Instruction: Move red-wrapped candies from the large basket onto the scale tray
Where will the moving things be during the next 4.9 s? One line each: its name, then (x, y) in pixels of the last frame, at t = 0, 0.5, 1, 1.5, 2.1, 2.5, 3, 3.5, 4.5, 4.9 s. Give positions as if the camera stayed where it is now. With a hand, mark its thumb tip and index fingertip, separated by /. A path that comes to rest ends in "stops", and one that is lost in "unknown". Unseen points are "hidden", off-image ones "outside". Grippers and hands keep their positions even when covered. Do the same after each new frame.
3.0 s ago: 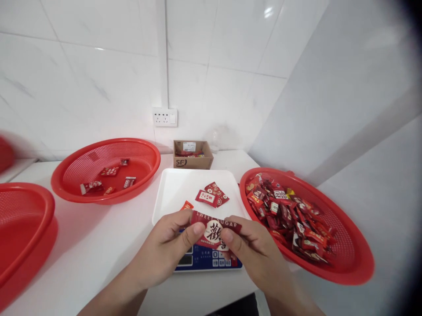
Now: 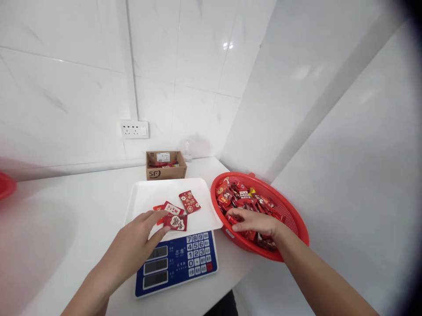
red jujube packet with large black character: hidden (225, 209) (179, 233) (156, 222) (144, 217) (147, 218) (148, 217) (148, 218) (147, 218) (144, 216)
small dark red candy: hidden hidden hidden (163, 215) (192, 207) (195, 212) (181, 221) stops
orange-red candy with gold lettering: hidden (239, 227) (202, 253) (205, 243) (205, 225) (207, 223) (209, 220) (200, 204) (196, 205) (191, 209)
left hand: (166, 223)/(168, 213) (179, 229)/(182, 217) (165, 216)/(162, 232) (138, 208)/(139, 223) (126, 203)/(128, 218) (128, 205)/(130, 220) (129, 204)/(131, 218) (129, 205)/(132, 219) (127, 205)/(128, 218) (124, 204)/(127, 217)
right hand: (232, 228)/(224, 216) (221, 204)/(220, 194) (194, 208)/(185, 218) (196, 207)/(186, 205) (199, 206)/(199, 212) (196, 210)/(195, 210) (203, 199)/(200, 196) (202, 205)/(207, 192) (197, 204)/(197, 199) (188, 211)/(187, 196)

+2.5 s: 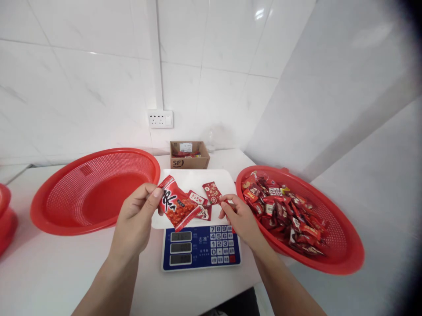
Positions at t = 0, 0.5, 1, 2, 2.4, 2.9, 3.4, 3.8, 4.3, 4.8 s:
red jujube packet with large black character: (176, 204) (177, 203) (177, 204) (176, 203) (173, 202) (188, 210) (208, 216) (206, 230) (211, 244) (214, 248)
small dark red candy: (228, 204) (210, 211) stops
orange-red candy with gold lettering: (234, 215) (236, 213) (228, 196) (222, 196) (216, 200) (214, 200) (213, 201) stops
left hand: (159, 189)/(160, 203) (160, 188)/(161, 202) (160, 190)/(162, 203) (158, 190)/(159, 202) (156, 188)/(158, 201) (176, 195)/(173, 210) (207, 214)/(206, 225) (206, 224)/(211, 238) (209, 243)/(220, 252) (211, 247)/(217, 260)
right hand: (221, 201)/(219, 201) (229, 191)/(225, 188) (229, 197)/(234, 183) (223, 195)/(223, 191) (212, 201)/(211, 186) (218, 202)/(204, 201) (209, 213)/(211, 231) (205, 238)/(207, 252) (209, 261)/(204, 270) (208, 255)/(215, 271)

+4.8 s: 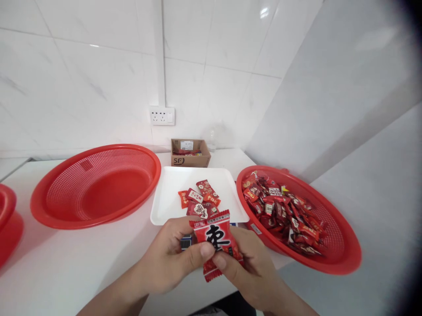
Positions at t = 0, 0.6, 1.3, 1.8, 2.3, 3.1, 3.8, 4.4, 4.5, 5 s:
red jujube packet with large black character: (216, 245) (212, 244) (214, 243) (206, 242) (204, 248) (204, 242) (197, 224) (209, 224) (208, 226) (212, 230)
left hand: (214, 244)/(219, 257) (214, 243)/(219, 259) (212, 233)/(207, 245) (207, 228)/(207, 237) (217, 236)/(206, 252) (211, 231)/(203, 249) (204, 215)/(197, 226) (219, 228)/(225, 223) (219, 233)/(225, 228) (211, 231)/(214, 232)
right hand: (210, 252)/(217, 268) (219, 249)/(211, 251) (215, 235)/(221, 247) (209, 243)/(207, 240) (204, 244)/(213, 256) (207, 254)/(210, 255) (200, 231)/(203, 233) (208, 223)/(204, 230) (207, 223)/(203, 232) (211, 222)/(213, 240)

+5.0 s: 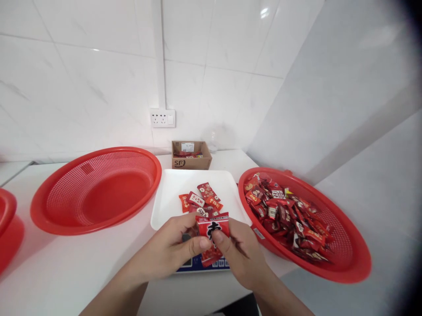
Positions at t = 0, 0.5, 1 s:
red jujube packet with large black character: (214, 238) (185, 198) (195, 188)
left hand: (213, 240)/(215, 239) (184, 196)/(181, 207) (201, 186)/(197, 177)
right hand: (213, 229)/(214, 248) (218, 217)/(211, 210) (230, 221)/(224, 214)

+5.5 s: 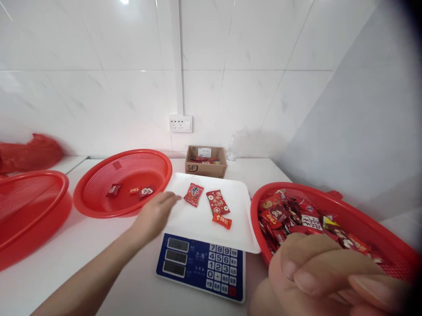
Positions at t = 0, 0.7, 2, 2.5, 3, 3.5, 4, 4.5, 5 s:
red packet with floral pattern: (218, 203) (218, 203) (218, 203) (222, 209) (211, 198) (143, 195) (135, 202) stops
orange-red candy with gold lettering: (222, 221) (225, 222) (125, 178) stops
left hand: (169, 202)/(180, 199) (224, 232)/(232, 231) (165, 174)/(168, 171) (220, 225)/(229, 206) (205, 199)/(206, 199) (148, 189)/(148, 184) (174, 218)/(178, 206) (168, 230)/(175, 228) (169, 231)/(177, 230)
right hand: (362, 306)/(353, 282) (374, 305)/(352, 274) (358, 286)/(343, 264) (362, 297)/(342, 271) (384, 311)/(340, 262) unknown

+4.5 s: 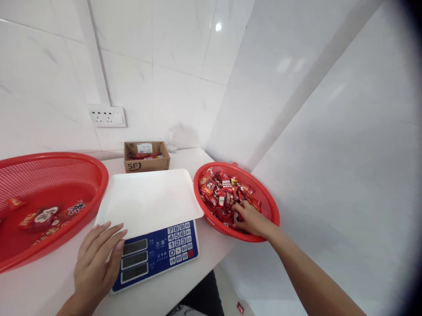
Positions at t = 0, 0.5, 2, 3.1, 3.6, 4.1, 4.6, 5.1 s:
small red candy with white print: hidden hidden (156, 229) (146, 198) stops
orange-red candy with gold lettering: hidden hidden (160, 251) (151, 247) (153, 250) (151, 249) (148, 255) (148, 249)
left hand: (119, 241)/(128, 233) (121, 241)/(131, 233) (145, 258)/(148, 270) (143, 246)/(148, 264) (144, 248)/(149, 269) (146, 252)/(148, 250) (149, 257)/(152, 255) (145, 249)/(144, 246)
right hand: (233, 224)/(230, 210) (237, 197)/(240, 198) (147, 235)/(153, 230) (137, 264)/(143, 246) (138, 259)/(147, 255) (151, 245)/(154, 253) (150, 246)/(153, 257) (148, 253)/(147, 244)

